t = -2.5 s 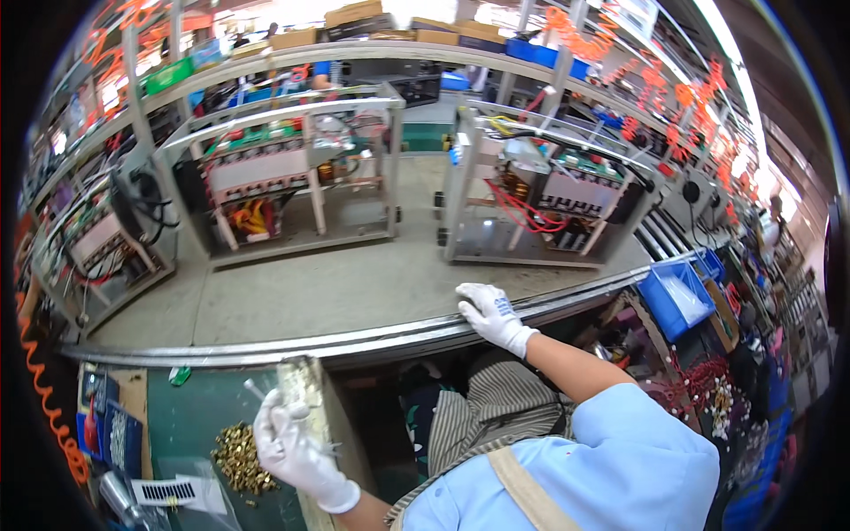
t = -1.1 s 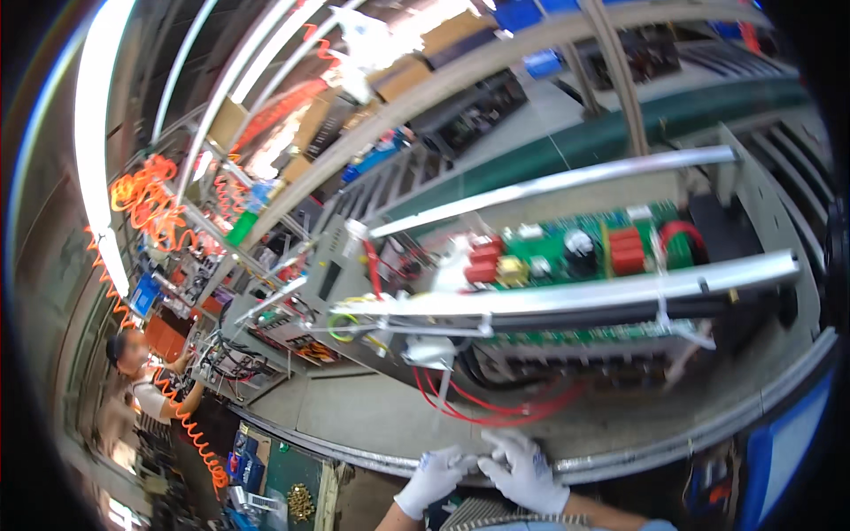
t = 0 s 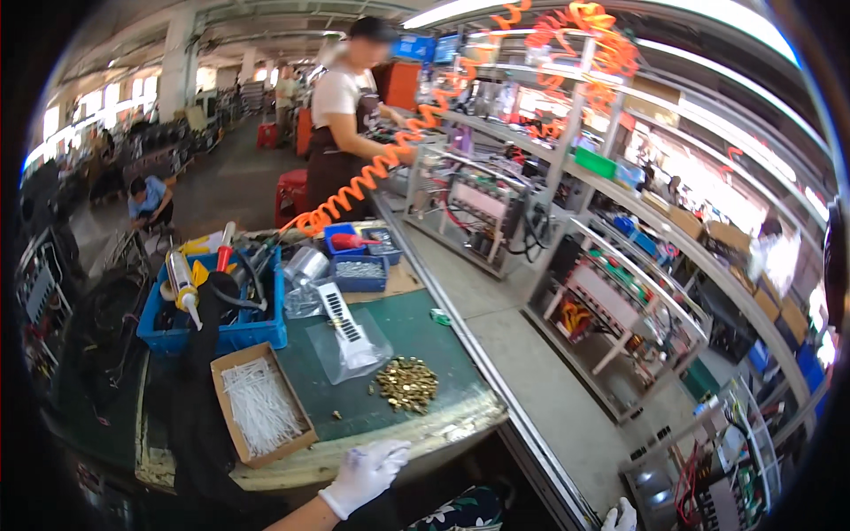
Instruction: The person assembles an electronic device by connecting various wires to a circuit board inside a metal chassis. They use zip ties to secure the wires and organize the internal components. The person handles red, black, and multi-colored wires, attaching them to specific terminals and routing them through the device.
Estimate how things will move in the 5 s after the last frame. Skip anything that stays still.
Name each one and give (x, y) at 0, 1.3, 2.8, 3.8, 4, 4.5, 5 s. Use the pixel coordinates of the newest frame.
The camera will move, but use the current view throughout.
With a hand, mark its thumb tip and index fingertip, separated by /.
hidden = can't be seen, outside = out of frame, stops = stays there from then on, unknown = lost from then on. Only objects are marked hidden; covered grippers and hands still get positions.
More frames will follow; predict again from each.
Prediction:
left hand: (407, 455)/(410, 445) (372, 446)/(383, 438) (366, 442)/(373, 439) (372, 462)/(377, 458) (374, 465)/(379, 461) (360, 450)/(369, 447) (413, 399)/(407, 370)
right hand: (614, 507)/(623, 496) (450, 410)/(466, 384) (458, 408)/(474, 379) (446, 356)/(520, 313) (456, 351)/(525, 317) (470, 319)/(520, 285) (480, 318)/(520, 281)

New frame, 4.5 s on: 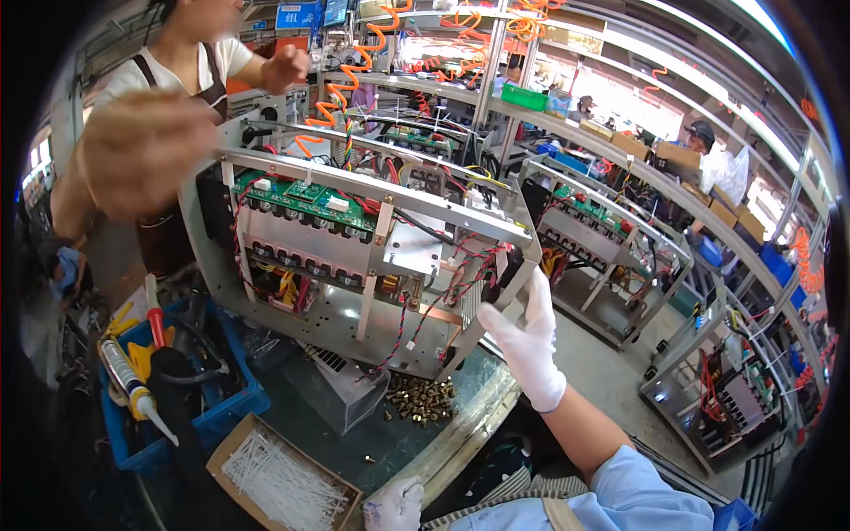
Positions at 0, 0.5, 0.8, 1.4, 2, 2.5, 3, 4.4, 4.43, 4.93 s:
left hand: (413, 489)/(417, 481) (458, 424)/(436, 395) (509, 295)/(487, 268) (514, 297)/(497, 264) (501, 305)/(474, 262) (461, 308)/(456, 283) (478, 303)/(469, 278) (438, 307)/(441, 293) (433, 305)/(433, 296) (435, 299)/(451, 288)
right hand: (483, 312)/(522, 255) (497, 308)/(520, 250) (510, 305)/(516, 244) (519, 286)/(536, 238) (522, 233)/(522, 208) (527, 226)/(506, 228) (539, 226)/(521, 235) (545, 379)/(542, 327) (560, 396)/(552, 353) (655, 428)/(643, 415)

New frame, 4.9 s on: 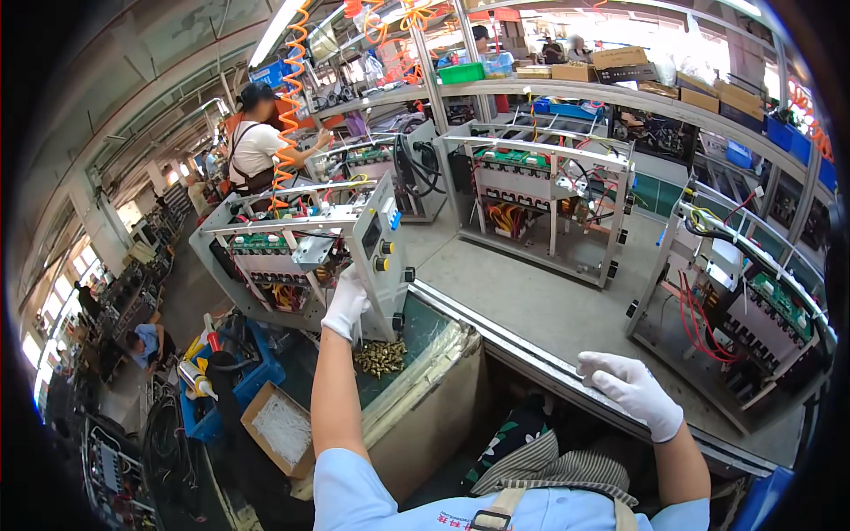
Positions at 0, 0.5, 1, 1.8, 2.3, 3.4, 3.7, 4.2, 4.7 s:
bunch of white zip ties: hidden hidden (600, 412) (654, 397) (691, 315) hidden hidden hidden hidden
white zip tie: hidden hidden hidden (692, 387) (714, 310) hidden hidden hidden (721, 321)
red wires: (697, 329) (697, 329) (697, 329) (697, 329) (701, 295) (702, 298) (704, 299) (708, 305) hidden
left hand: (368, 279)/(378, 267) (345, 311)/(343, 302) (589, 425)/(603, 423) (657, 398)/(654, 401) (690, 315)/(690, 316) (680, 308)/(685, 303) (683, 309)/(684, 308) (689, 304)/(687, 304) (706, 319)/(703, 319)
right hand: (597, 376)/(586, 360) (652, 401)/(643, 387) (625, 409)/(618, 402) (690, 389)/(692, 376) (691, 327)/(695, 317) (715, 310)/(709, 311) (718, 305)/(711, 307) (715, 318)/(712, 318) (719, 327)/(720, 319)

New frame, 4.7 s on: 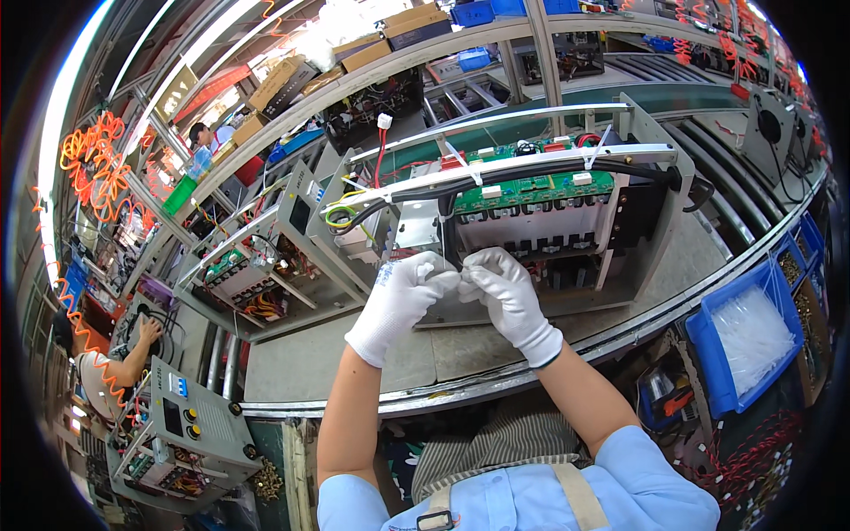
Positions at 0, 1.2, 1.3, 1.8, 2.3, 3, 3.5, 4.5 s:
bunch of white zip ties: hidden (428, 294) (434, 289) (424, 296) (422, 337) (420, 387) hidden hidden
white zip tie: (460, 273) (444, 280) (461, 276) (467, 271) (436, 279) (439, 291) stops
white zip tie: hidden hidden hidden hidden hidden (370, 389) (475, 345) hidden
red wires: hidden (445, 268) (445, 267) (430, 253) (449, 266) (449, 266) (449, 266) (458, 267)
left hand: (450, 278)/(451, 277) (448, 282)/(436, 277) (452, 284)/(444, 276) (466, 288)/(468, 275) (451, 323)/(440, 294) (431, 392)/(449, 391) (449, 351)/(456, 338) (468, 297)/(466, 283)
right hand: (475, 270)/(471, 262) (466, 309)/(457, 299) (487, 277)/(478, 265) (464, 281)/(473, 286) (480, 323)/(477, 296) (426, 386)/(426, 358) (532, 319)/(535, 284) (488, 275)/(485, 282)

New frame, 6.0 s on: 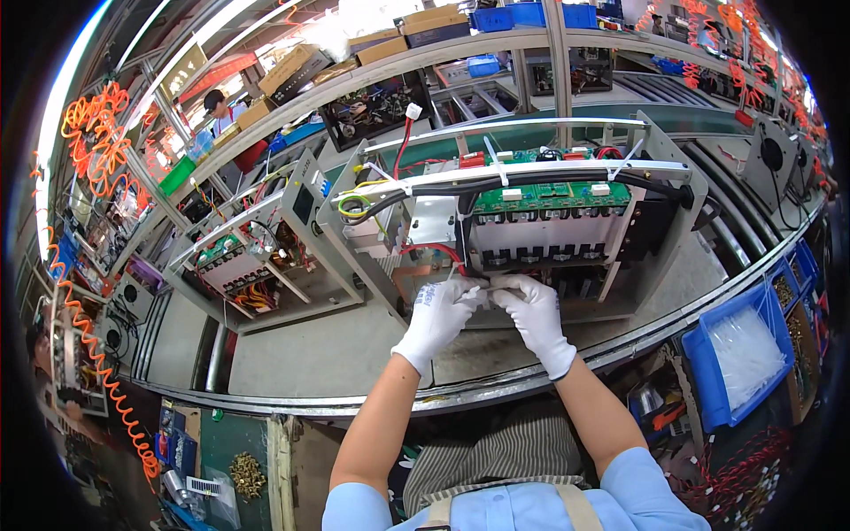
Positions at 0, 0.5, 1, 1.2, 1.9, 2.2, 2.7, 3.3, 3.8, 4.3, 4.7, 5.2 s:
open metal chassis with circuit boards: (511, 223) (511, 223) (511, 223) (511, 223) (511, 223) (518, 229) (543, 220) (526, 223) (494, 226) (646, 223) (601, 207) (565, 205)
white zip tie: (485, 289) (487, 292) (482, 294) (484, 296) (582, 308) (582, 308) (582, 308) (582, 308) (582, 308) hidden hidden hidden
left hand: (482, 294)/(474, 295) (477, 295)/(475, 290) (468, 290)/(453, 285) (468, 302)/(461, 282) (415, 317)/(410, 312) (391, 290)/(383, 280) (397, 298)/(398, 286) (408, 277)/(414, 263) (410, 339)/(410, 327) (581, 351)/(582, 344) (450, 169)/(440, 165) (422, 172)/(418, 170)
right hand: (496, 292)/(493, 281) (499, 286)/(497, 277) (489, 313)/(486, 304) (503, 312)/(504, 287) (617, 293)/(618, 268) (662, 263)/(685, 245) (668, 166)/(662, 164) (657, 169)/(634, 160) (639, 252)/(621, 221) (695, 275)/(698, 247) (706, 254)/(696, 254) (708, 228)/(698, 221)

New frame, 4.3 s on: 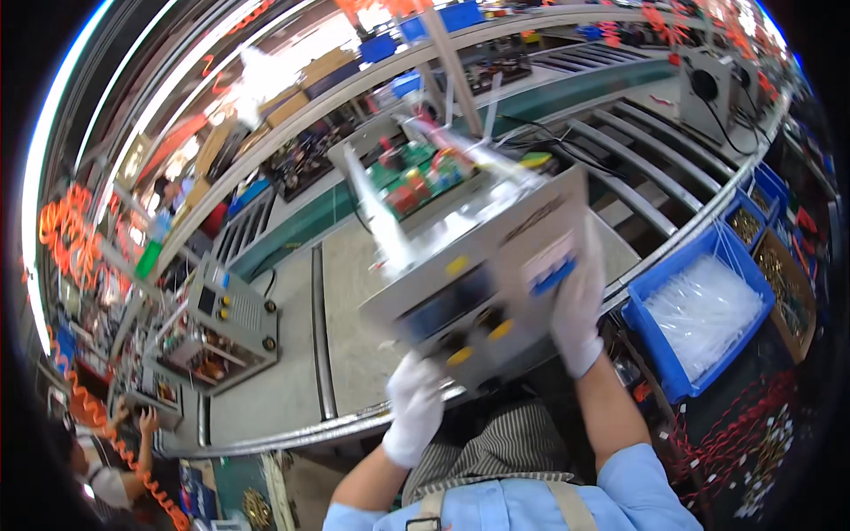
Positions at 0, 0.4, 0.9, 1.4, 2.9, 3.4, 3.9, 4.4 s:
open metal chassis with circuit boards: (458, 239) (473, 219) (444, 230) (397, 265) stops
bunch of white zip ties: hidden (304, 227) (306, 219) (274, 357) (318, 331) (287, 353) (289, 350) hidden
black sleeved cable: hidden (340, 230) (340, 230) (340, 230) (275, 345) (226, 352) (235, 331) (378, 128)
left hand: (436, 377)/(439, 369) (321, 221)/(316, 218) (315, 223)/(313, 222) (290, 350)/(284, 352) (278, 304)/(281, 296) (266, 320)/(280, 308) (255, 323)/(270, 309) (285, 265)/(263, 235)
right hand: (585, 266)/(588, 230) (617, 230)/(603, 234) (616, 198)/(605, 193) (600, 302)/(590, 275) (271, 254)/(273, 252) (310, 142)/(317, 134) (251, 259)/(267, 255) (399, 33)/(400, 41)

